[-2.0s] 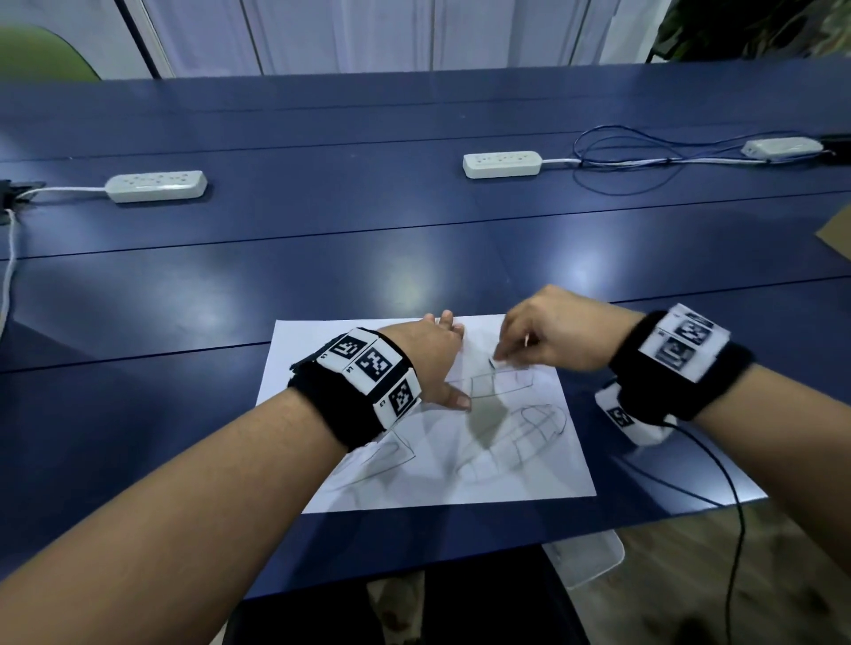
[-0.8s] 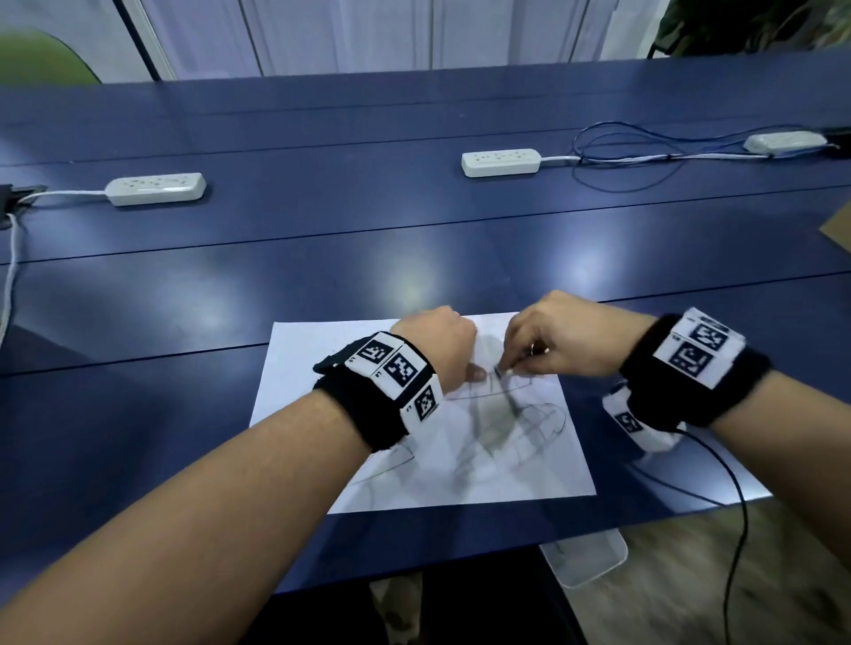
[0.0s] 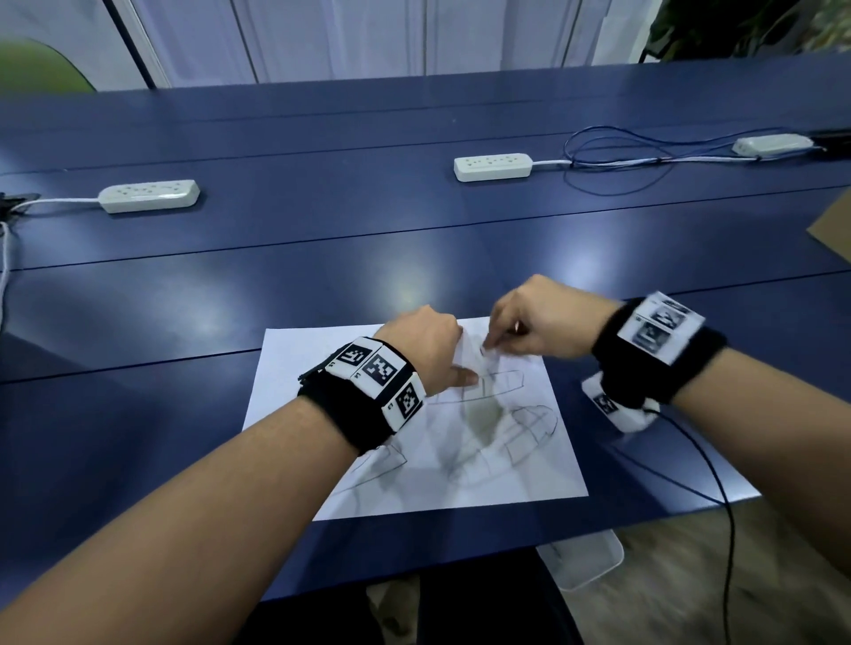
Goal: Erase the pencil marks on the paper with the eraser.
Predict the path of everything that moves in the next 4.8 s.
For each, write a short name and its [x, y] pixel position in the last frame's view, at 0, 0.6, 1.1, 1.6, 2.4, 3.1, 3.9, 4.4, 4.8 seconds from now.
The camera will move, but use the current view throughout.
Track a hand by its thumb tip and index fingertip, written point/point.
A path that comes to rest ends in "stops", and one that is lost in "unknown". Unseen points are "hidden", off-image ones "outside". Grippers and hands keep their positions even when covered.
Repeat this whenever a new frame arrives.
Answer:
small white eraser: [488, 350] [493, 348] [490, 334] [492, 328] [491, 329] [512, 371] [512, 368] [515, 363] [516, 361]
left hand: [477, 376]/[449, 342] [478, 375]/[445, 347] [479, 374]/[449, 344] [479, 377]/[457, 347] [478, 378]/[463, 342] [475, 379]/[468, 330] [473, 380]/[465, 329] [474, 378]/[472, 326] [476, 378]/[487, 325]
right hand: [503, 349]/[487, 349] [509, 346]/[491, 348] [502, 331]/[486, 330] [503, 322]/[487, 323] [505, 327]/[488, 329] [528, 369]/[508, 369] [525, 365]/[509, 365] [529, 358]/[511, 359] [528, 356]/[512, 358]

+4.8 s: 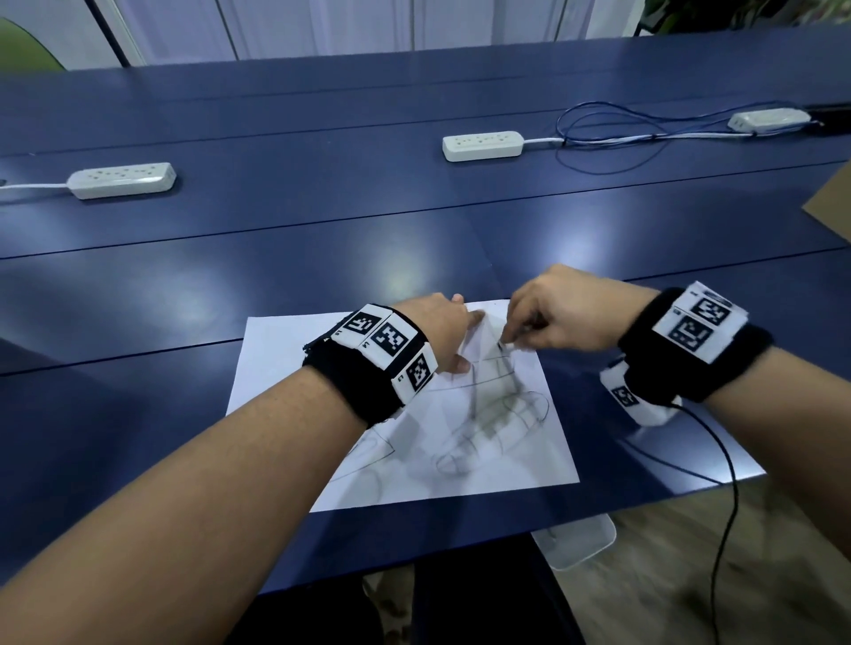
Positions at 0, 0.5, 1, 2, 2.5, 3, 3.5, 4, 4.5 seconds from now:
small white eraser: [507, 346] [501, 317] [496, 311] [522, 380] [520, 361] [506, 348] [502, 378] [503, 389] [509, 380]
left hand: [466, 364]/[477, 310] [467, 363]/[478, 309] [471, 369]/[480, 310] [488, 400]/[479, 306] [488, 399]/[479, 306] [488, 399]/[478, 308] [490, 403]/[462, 335] [467, 433]/[467, 343] [449, 446]/[467, 340]
right hand: [519, 341]/[502, 343] [515, 311]/[497, 311] [510, 305]/[493, 307] [538, 376]/[520, 380] [532, 359]/[515, 360] [520, 342]/[501, 342] [520, 376]/[501, 381] [520, 387]/[504, 389] [522, 379]/[504, 379]

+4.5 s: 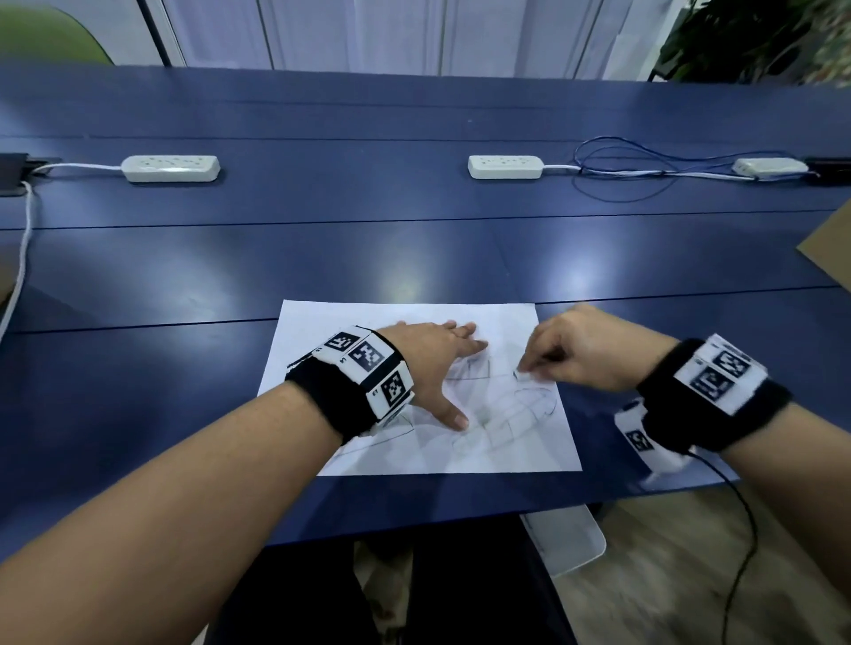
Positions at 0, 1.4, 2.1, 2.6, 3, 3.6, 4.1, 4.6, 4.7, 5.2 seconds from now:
small white eraser: [523, 375] [508, 354] [496, 352] [492, 351] [493, 345] [480, 394] [483, 373] [498, 355] [498, 373] [500, 371]
left hand: [465, 428]/[485, 337] [468, 426]/[464, 319] [469, 427]/[463, 321] [468, 431]/[463, 322] [470, 428]/[464, 321] [439, 408]/[448, 323] stops
right hand: [535, 374]/[518, 374] [521, 353]/[505, 353] [509, 348]/[493, 349] [505, 347]/[487, 348] [502, 345]/[488, 343] [494, 392]/[481, 394] [498, 371]/[482, 372] [508, 352]/[495, 353] [509, 373]/[497, 374] [509, 372]/[498, 373]

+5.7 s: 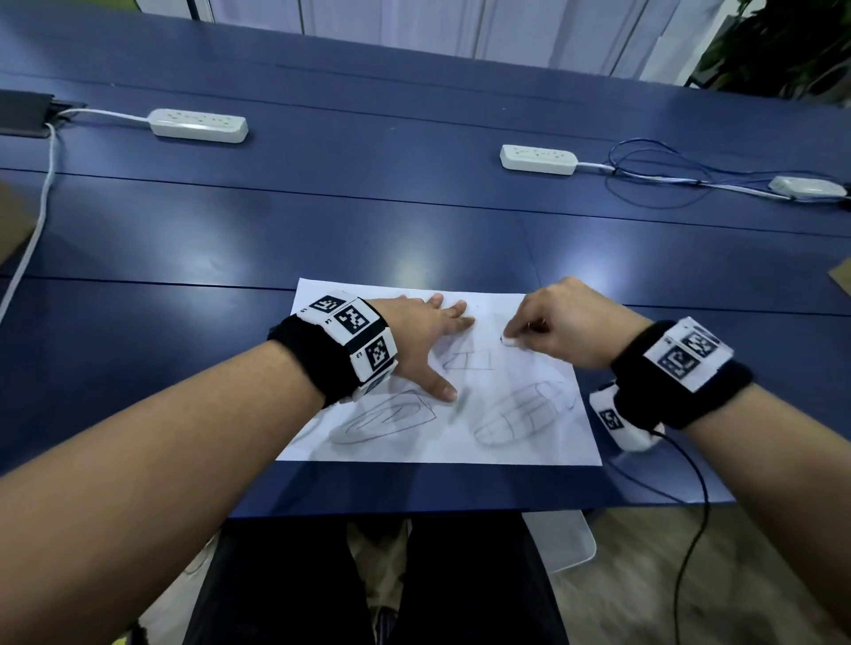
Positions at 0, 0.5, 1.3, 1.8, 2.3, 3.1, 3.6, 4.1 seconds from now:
small white eraser: [509, 340] [496, 368] [491, 368] [490, 375] [480, 342] [474, 340] [460, 375] [455, 373]
right hand: [520, 339]/[505, 338] [509, 370]/[496, 369] [508, 370]/[492, 367] [500, 376]/[487, 373] [496, 342]/[489, 344] [488, 340]/[475, 339] [479, 377]/[471, 380] [472, 373]/[456, 375]

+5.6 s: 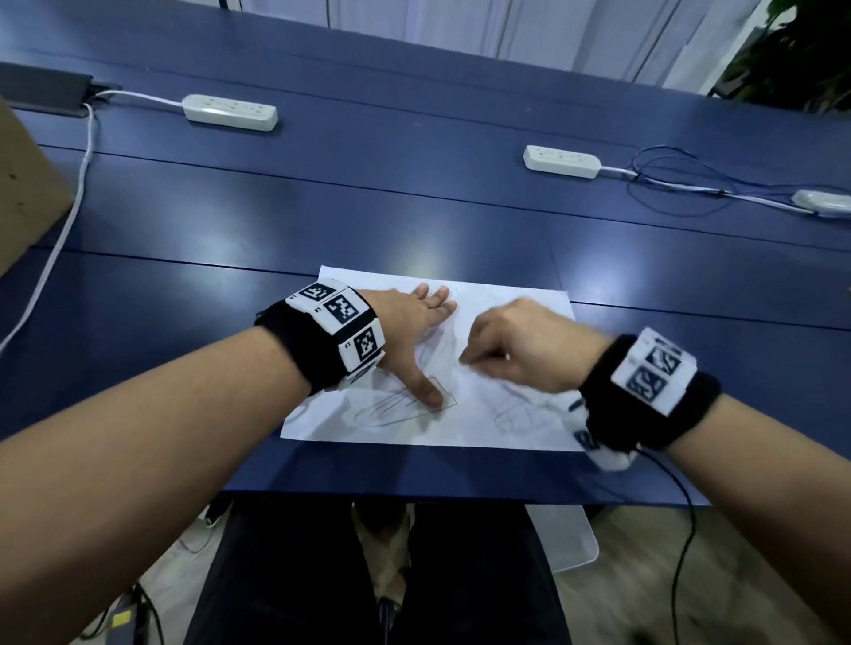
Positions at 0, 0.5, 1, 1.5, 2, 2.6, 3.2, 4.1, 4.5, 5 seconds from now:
small white eraser: [465, 364] [490, 365] [504, 339] [506, 373] [503, 364] [442, 322] [450, 327] [460, 327] [460, 340] [457, 366]
left hand: [442, 403]/[455, 295] [441, 404]/[453, 296] [440, 402]/[453, 295] [441, 403]/[454, 296] [444, 405]/[453, 296] [400, 400]/[411, 294] [398, 403]/[417, 299] stops
right hand: [482, 365]/[470, 368] [503, 363]/[490, 362] [516, 338]/[504, 341] [521, 374]/[513, 378] [504, 370]/[497, 361] [448, 322]/[446, 320] [452, 326]/[452, 328] [470, 328]/[468, 328] [474, 341]/[462, 344] [471, 371]/[465, 372]

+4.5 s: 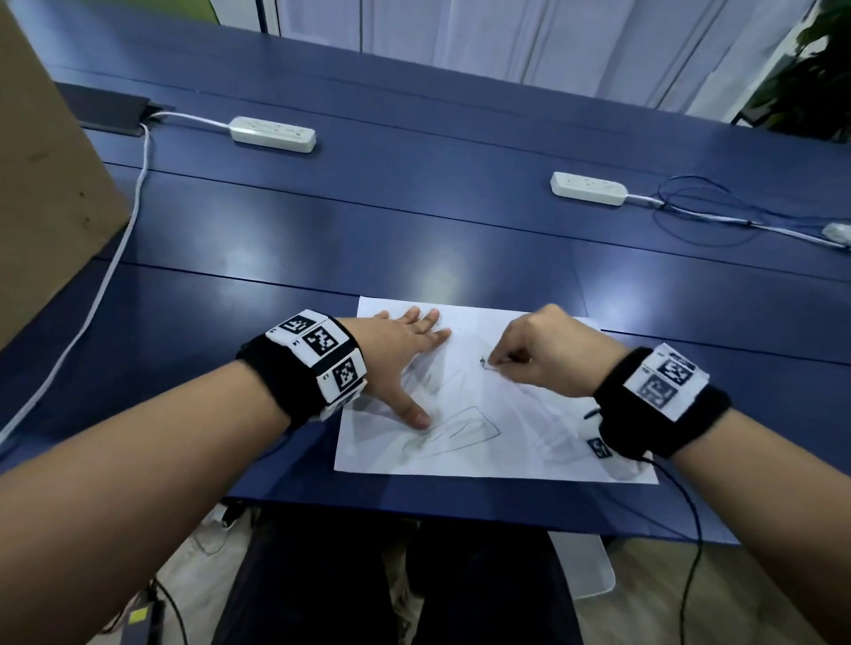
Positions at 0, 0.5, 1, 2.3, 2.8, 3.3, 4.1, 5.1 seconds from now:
small white eraser: [489, 364] [487, 390] [484, 355] [477, 354] [462, 396] [458, 391] [462, 363] [444, 396]
left hand: [428, 425]/[448, 322] [427, 426]/[449, 322] [429, 425]/[451, 322] [429, 425]/[449, 323] [429, 429]/[447, 323] [431, 430]/[449, 323] [406, 424]/[431, 318] [411, 426]/[433, 316]
right hand: [503, 367]/[491, 369] [500, 396]/[494, 396] [498, 355]/[488, 362] [497, 355]/[479, 359] [480, 399]/[478, 405] [474, 389]/[466, 394] [477, 365]/[470, 370] [460, 401]/[457, 406]

